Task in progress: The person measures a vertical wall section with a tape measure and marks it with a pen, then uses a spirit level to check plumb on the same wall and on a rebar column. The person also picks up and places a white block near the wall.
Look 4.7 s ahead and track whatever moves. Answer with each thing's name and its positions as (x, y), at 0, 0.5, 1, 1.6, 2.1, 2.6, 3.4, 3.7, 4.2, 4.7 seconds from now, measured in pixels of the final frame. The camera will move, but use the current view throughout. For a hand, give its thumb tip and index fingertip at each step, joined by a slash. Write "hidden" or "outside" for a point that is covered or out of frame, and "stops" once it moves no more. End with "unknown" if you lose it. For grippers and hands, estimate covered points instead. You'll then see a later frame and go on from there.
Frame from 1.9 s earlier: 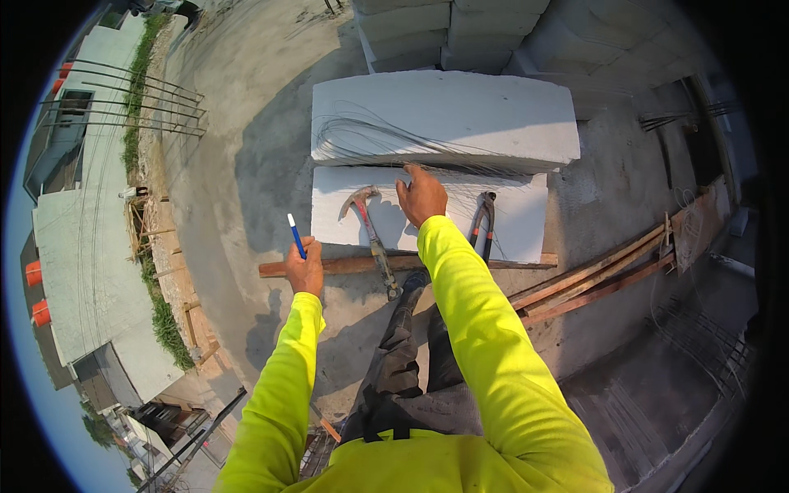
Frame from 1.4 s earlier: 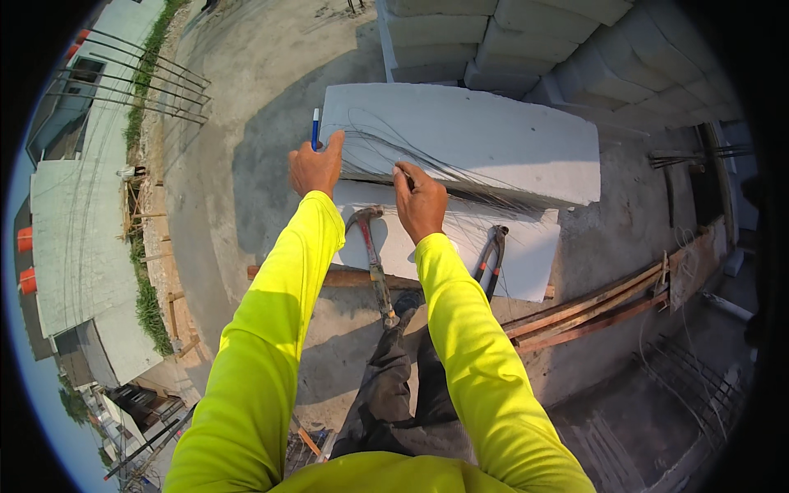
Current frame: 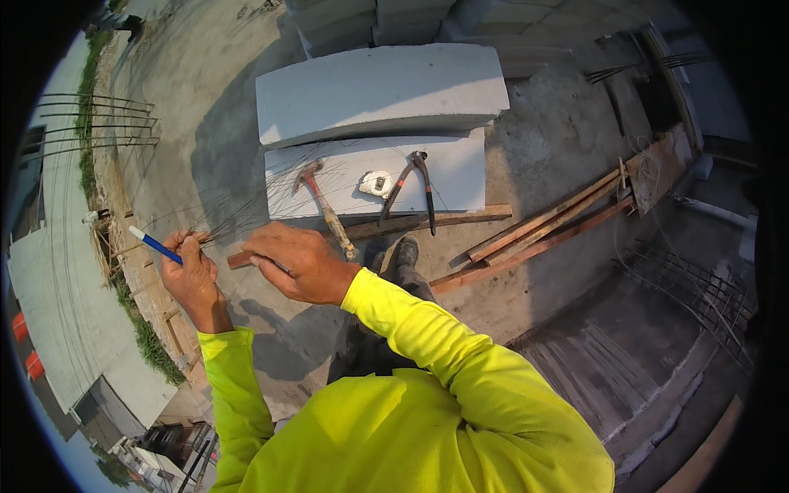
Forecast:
blue pen with white cap: (158, 246) (136, 374) (195, 383) (172, 427) (155, 445) (115, 408) (58, 311) (35, 202) hidden hidden
bundle of thin tie wires: (253, 210) (181, 342) (223, 366) (181, 421) (155, 422) (114, 391) (59, 291) (45, 191) (59, 93) hidden
left hand: (185, 243)/(181, 236) (162, 366)/(156, 361) (218, 392)/(209, 386) (185, 437)/(174, 411) (153, 466)/(160, 422) (118, 419)/(118, 396) (57, 302)/(58, 287) (32, 199)/(44, 189) unknown
right hand: (269, 260)/(259, 246) (367, 241)/(368, 203) (236, 386)/(200, 359) (162, 442)/(154, 427) (147, 423)/(144, 417) (104, 401)/(102, 396) (48, 293)/(48, 283) (35, 191)/(38, 178) (85, 55)/(95, 46) unknown

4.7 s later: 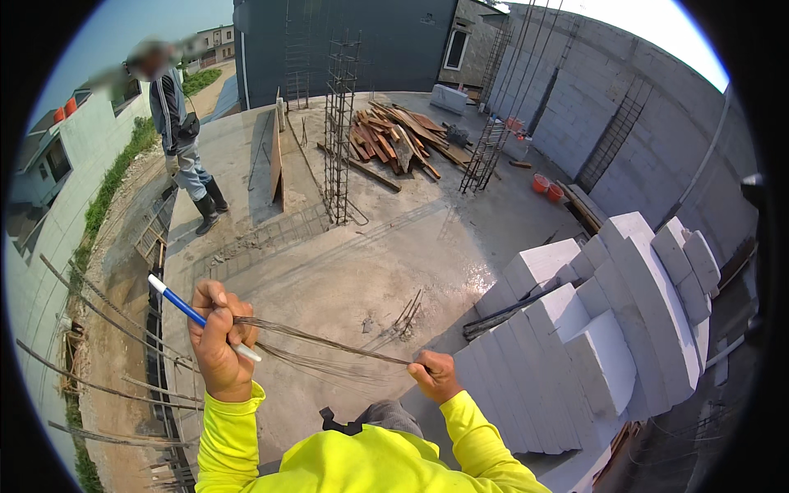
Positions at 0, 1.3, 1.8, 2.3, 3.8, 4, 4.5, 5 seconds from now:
blue pen with white cap: (197, 318) (316, 48) (320, 70) (319, 73) (348, 293) (366, 302) (404, 308) (404, 331)
bundle of thin tie wires: (323, 343) (369, 28) (357, 46) (341, 53) hidden hidden hidden hidden
left hand: (225, 308)/(219, 304) (327, 48)/(330, 50) (329, 68)/(332, 69) (325, 68)/(328, 68) (363, 279)/(365, 285) (380, 287)/(383, 293) (410, 294)/(411, 298) (410, 314)/(411, 320)
right hand: (406, 367)/(418, 371) (429, 77)/(427, 76) (386, 90)/(385, 87) (376, 131)/(386, 123) (336, 293)/(339, 301) (351, 305)/(353, 312) (392, 312)/(394, 319) (396, 333)/(396, 342)

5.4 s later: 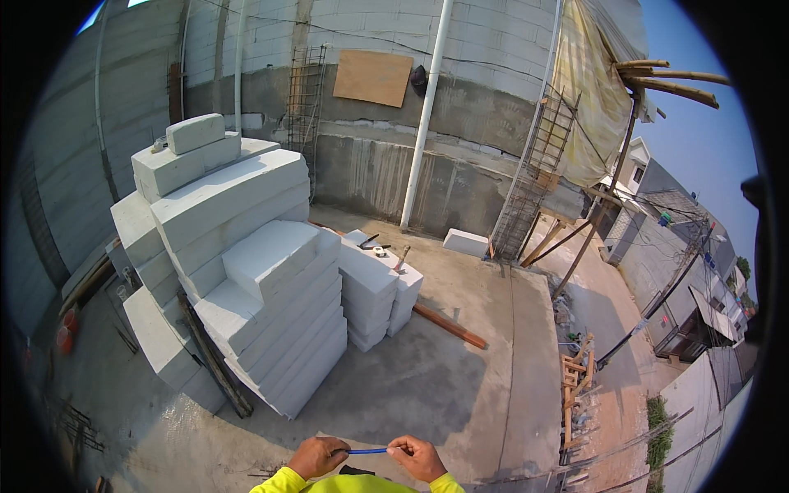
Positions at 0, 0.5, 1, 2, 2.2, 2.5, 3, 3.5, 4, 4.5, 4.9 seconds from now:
blue pen with white cap: (366, 451) (357, 449) (348, 456) (345, 456) (349, 455) (353, 457) (350, 453) (349, 452) (348, 454) stops
left hand: (346, 456)/(347, 450) (339, 458)/(337, 454) (331, 465)/(331, 459) (326, 466)/(325, 460) (331, 466)/(331, 459) (338, 465)/(337, 460) (334, 461)/(334, 457) (329, 460)/(329, 457) (325, 460)/(326, 456) stops
right hand: (386, 451)/(388, 448) (382, 442)/(378, 438) (373, 453)/(367, 448) (367, 452)/(362, 447) (370, 451)/(363, 446) (376, 453)/(369, 448) (376, 450)/(370, 447) (375, 450)/(370, 446) (373, 453)/(368, 449) (371, 456)/(366, 453) (367, 457)/(362, 454)

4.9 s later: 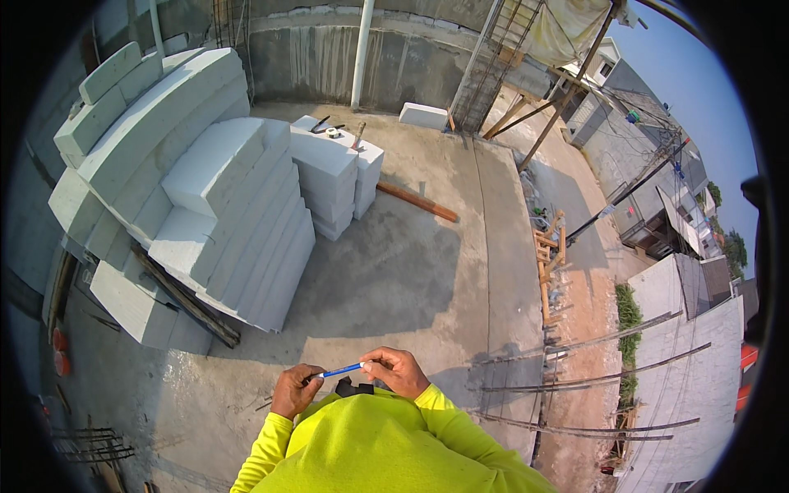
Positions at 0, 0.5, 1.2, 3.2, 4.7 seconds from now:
blue pen with white cap: (341, 370) (360, 355) (470, 183) hidden hidden
left hand: (320, 380)/(322, 374) (338, 363)/(340, 357) (459, 194)/(460, 197) (405, 70)/(405, 73) (428, 4)/(430, 0)
right hand: (367, 366)/(361, 362) (382, 353)/(379, 350) (467, 186)/(465, 186) unknown

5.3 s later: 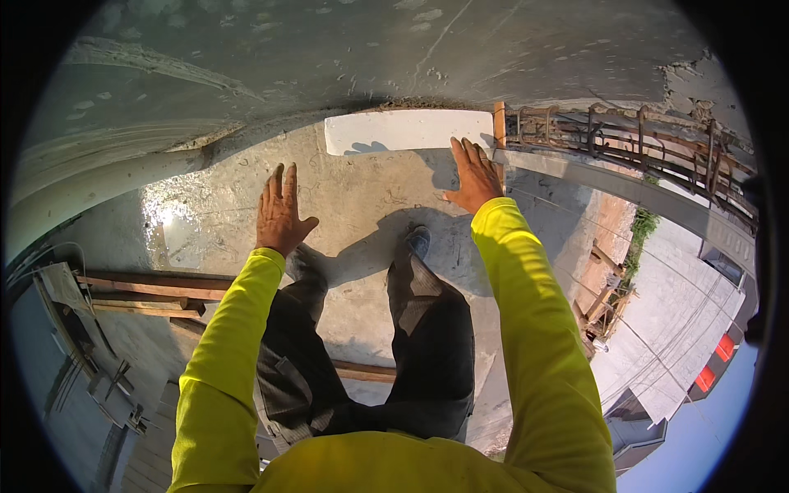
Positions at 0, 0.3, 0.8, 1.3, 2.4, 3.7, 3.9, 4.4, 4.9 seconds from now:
white lightweight concrete block: (409, 131) (409, 131) (399, 124) (398, 125) (394, 116) (407, 126) stops
left hand: (311, 218)/(291, 163) (345, 158)/(347, 110) (342, 142)/(353, 98) (347, 143)/(351, 100) (325, 139)/(325, 125) (309, 120)/(315, 120) (303, 120)/(315, 118) (299, 127)/(311, 125) (305, 121)/(319, 119)
right hand: (449, 194)/(457, 138) (467, 146)/(443, 102) (470, 139)/(445, 97) (468, 139)/(445, 97) (466, 140)/(448, 95) (420, 159)/(435, 112) (412, 159)/(436, 114) (407, 164)/(423, 124) (410, 160)/(426, 123)

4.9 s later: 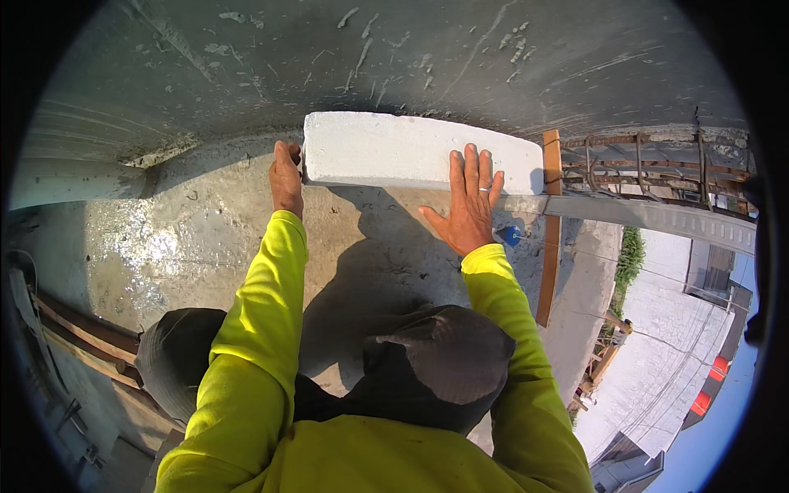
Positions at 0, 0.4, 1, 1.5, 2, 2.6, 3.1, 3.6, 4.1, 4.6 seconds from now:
white lightweight concrete block: (422, 152) (409, 151) (406, 152) (415, 150) (423, 155) stops
left hand: (277, 142)/(297, 145) (286, 184)/(291, 181) (267, 199)/(244, 188) (315, 189)/(304, 165) (309, 184)/(299, 165) (303, 189)/(296, 164) (284, 295)/(271, 265) (150, 461)/(140, 427) outside outside
right hand: (423, 209)/(454, 153) (429, 206)/(457, 151) (438, 207)/(460, 151) (436, 204)/(455, 151) (427, 199)/(444, 150) (419, 256)/(448, 217) (507, 376)/(498, 359) outside outside/(527, 483) outside

